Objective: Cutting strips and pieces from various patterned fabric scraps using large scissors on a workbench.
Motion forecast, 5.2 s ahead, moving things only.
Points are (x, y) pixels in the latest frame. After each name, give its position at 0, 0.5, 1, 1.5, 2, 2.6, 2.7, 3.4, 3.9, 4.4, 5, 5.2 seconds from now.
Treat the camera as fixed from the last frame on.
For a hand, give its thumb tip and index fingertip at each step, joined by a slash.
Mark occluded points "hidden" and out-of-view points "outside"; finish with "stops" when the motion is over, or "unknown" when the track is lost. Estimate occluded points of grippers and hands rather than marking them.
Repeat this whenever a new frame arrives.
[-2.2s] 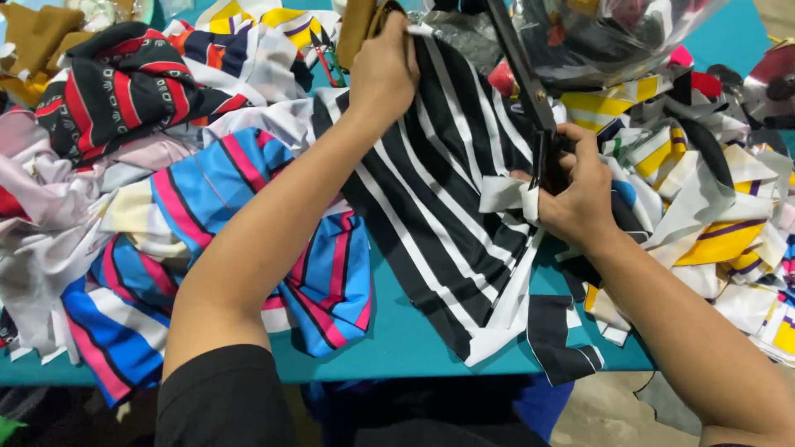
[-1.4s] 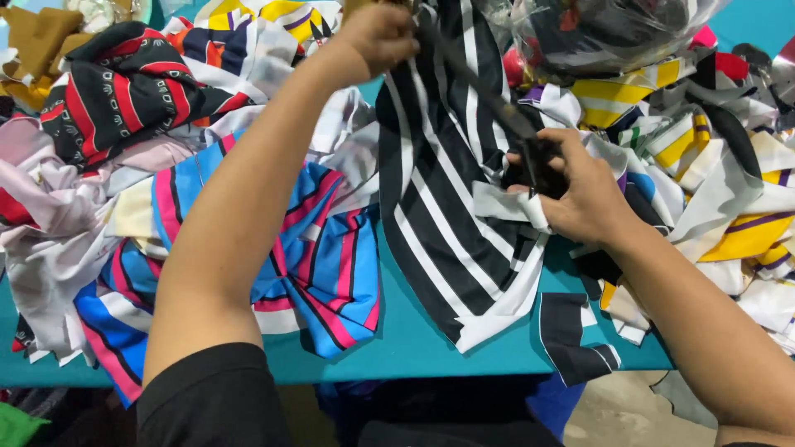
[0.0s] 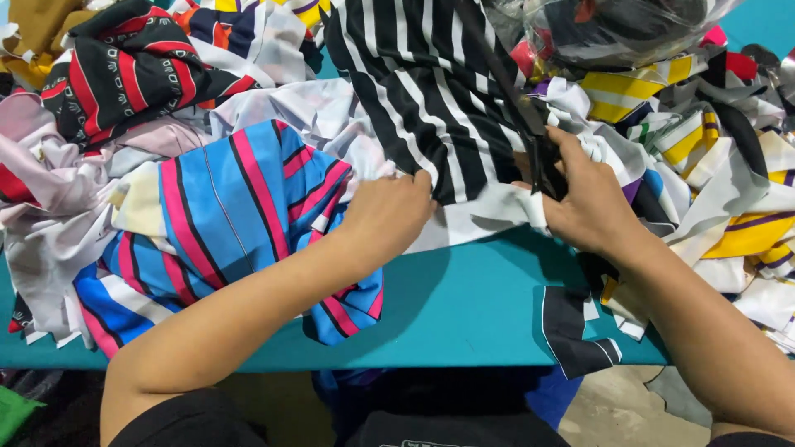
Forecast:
large black scissors: (522, 109) (518, 98) (493, 101) (534, 224) (611, 136) (517, 95) (535, 91) (546, 91) (538, 86) (538, 85) (542, 78) (545, 79)
black and white striped fabric: (437, 118) (424, 103) (420, 105) (433, 107) (446, 105) (421, 98) (433, 99) (456, 122) (451, 132) (465, 126) (475, 111) (466, 104)
left hand: (432, 207)/(411, 200) (476, 224)/(483, 173) (469, 218)/(486, 185) (455, 188)/(461, 160) (456, 194)/(454, 139) (459, 205)/(458, 139) (463, 215)/(467, 146) (429, 43)/(435, 0) (421, 69)/(447, 27) (424, 24)/(428, 16) (393, 32)/(404, 27) (372, 16)/(378, 13)
right hand: (513, 187)/(542, 130) (507, 178)/(541, 123) (523, 183)/(537, 117) (528, 308)/(541, 262) (589, 220)/(624, 170) (508, 176)/(543, 122) (508, 170)/(550, 118) (518, 168)/(558, 125) stops

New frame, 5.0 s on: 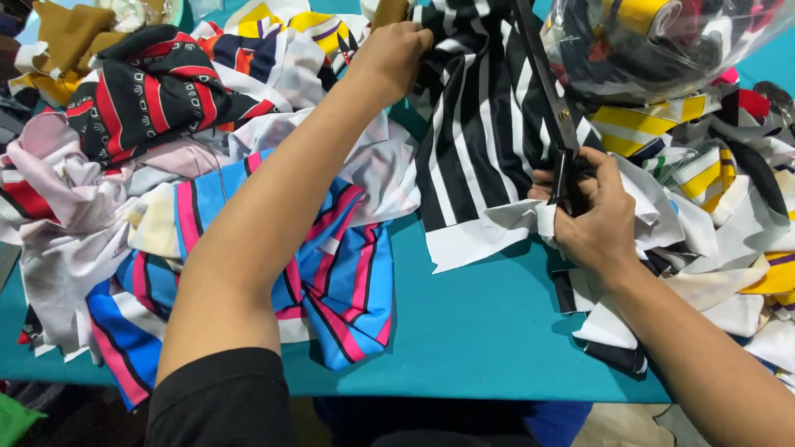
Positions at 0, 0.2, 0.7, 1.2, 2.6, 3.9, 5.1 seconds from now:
large black scissors: (554, 106) (557, 106) (551, 125) (553, 119) (550, 104) (523, 133) (512, 299)
black and white striped fabric: (484, 130) (476, 123) (471, 129) (472, 126) (466, 113) (460, 112) (484, 110)
pale lavender-white fabric: (373, 161) (373, 161) (373, 161) (308, 119) (326, 138) stops
left hand: (407, 51)/(417, 46) (386, 35)/(393, 32) (432, 163)/(423, 130) (368, 155)/(375, 139) (465, 201)/(498, 198) (467, 208)/(478, 155) (460, 187)/(468, 141)
right hand: (532, 192)/(569, 151) (531, 194)/(568, 148) (527, 191)/(562, 149) (527, 192)/(565, 148) (529, 184)/(569, 146) (546, 248)/(526, 184) (516, 337)/(512, 415)

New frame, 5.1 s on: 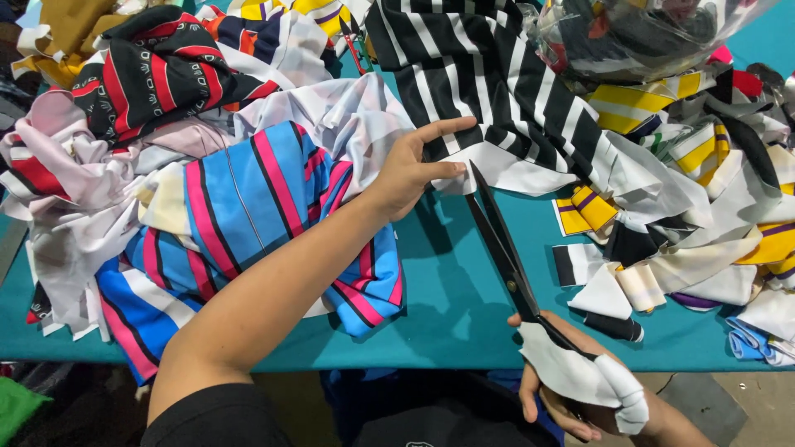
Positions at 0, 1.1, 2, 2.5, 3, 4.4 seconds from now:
large black scissors: (515, 279) (743, 258) (552, 105) (594, 89) (591, 82) (591, 83)
black and white striped fabric: (487, 93) (479, 90) (468, 110) (493, 122) (493, 126) (480, 114)
left hand: (465, 168)/(471, 124) (460, 172)/(466, 125) (501, 228)/(486, 213) (467, 7)/(453, 6) outside (420, 79)/(410, 62)
right hand: (520, 316)/(518, 390) (664, 319)/(703, 305) (563, 182)/(584, 108) (560, 161)/(610, 95) stops

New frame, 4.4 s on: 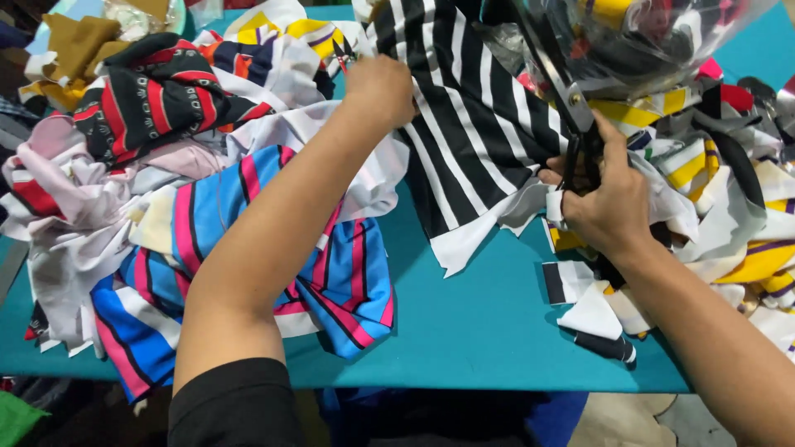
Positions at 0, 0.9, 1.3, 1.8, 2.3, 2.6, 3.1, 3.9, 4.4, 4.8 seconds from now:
large black scissors: (571, 102) (556, 105) (556, 106) (559, 108) (543, 109) (561, 109) (531, 113) (518, 122) (523, 137) (514, 214)
black and white striped fabric: (470, 130) (456, 120) (456, 120) (456, 120) (447, 112) (452, 112) (436, 105) (434, 111) (438, 108) (461, 92)
pale lavender-white fabric: (317, 137) (322, 127) (317, 135) (322, 144) (299, 140) stops
left hand: (409, 98)/(400, 82) (373, 172)/(361, 162) (391, 168)/(404, 161) (404, 190)/(419, 172) (428, 199)/(412, 203) (449, 205)/(441, 165) (460, 211)/(480, 201) (453, 209)/(468, 201) (439, 182)/(449, 163) (431, 117)/(429, 81)
right hand: (544, 174)/(592, 113) (551, 186)/(583, 116) (557, 193)/(582, 118) (550, 181)/(586, 117) (554, 192)/(575, 122) (533, 181)/(582, 126) (543, 192)/(566, 122) (506, 188)/(537, 132) (529, 215)/(530, 177) (569, 292)/(543, 247)

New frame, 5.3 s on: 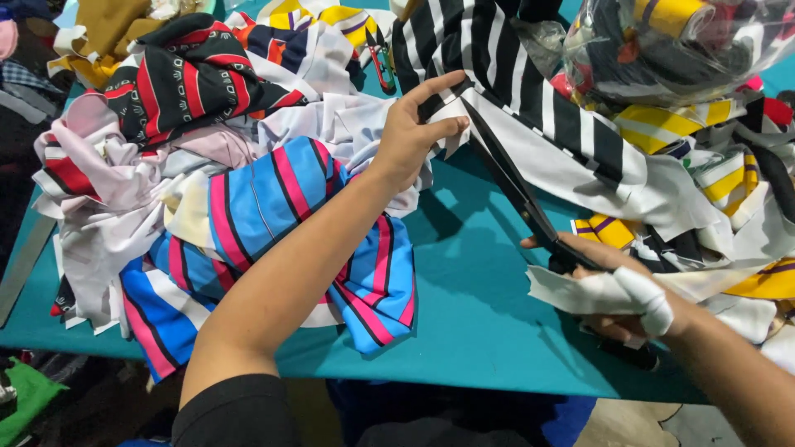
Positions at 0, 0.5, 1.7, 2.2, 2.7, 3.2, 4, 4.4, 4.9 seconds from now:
large black scissors: (532, 214) (556, 163) (514, 203) stops
left hand: (468, 121)/(461, 74) (449, 109)/(434, 60) (477, 136)/(465, 77) (479, 139)/(467, 78) (475, 133)/(469, 79) (479, 145)/(475, 83) (466, 126)/(467, 85) (467, 126)/(469, 84) (479, 141)/(457, 62)
right hand: (572, 245)/(534, 241) (615, 214)/(573, 192) (549, 267)/(513, 244) (527, 267)/(506, 248) stops

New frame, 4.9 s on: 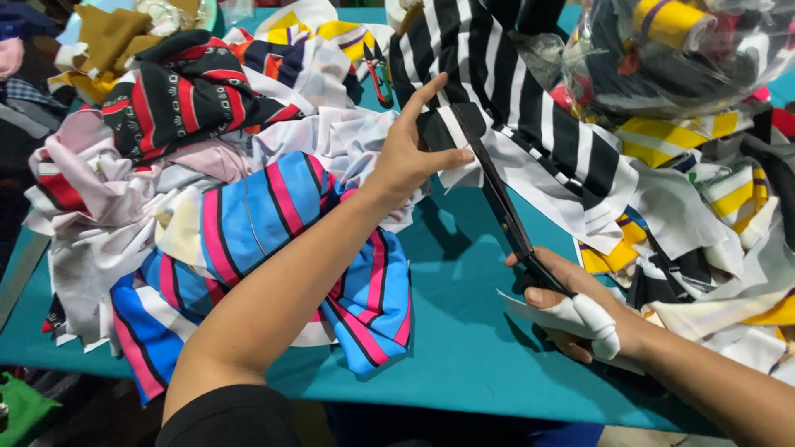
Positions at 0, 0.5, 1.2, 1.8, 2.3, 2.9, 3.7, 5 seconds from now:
left hand: (471, 158)/(447, 79) (477, 162)/(446, 80) (452, 132)/(455, 97) (471, 162)/(466, 91) (475, 168)/(460, 84) (462, 144)/(461, 88) (475, 166)/(464, 86) (464, 146)/(461, 90)

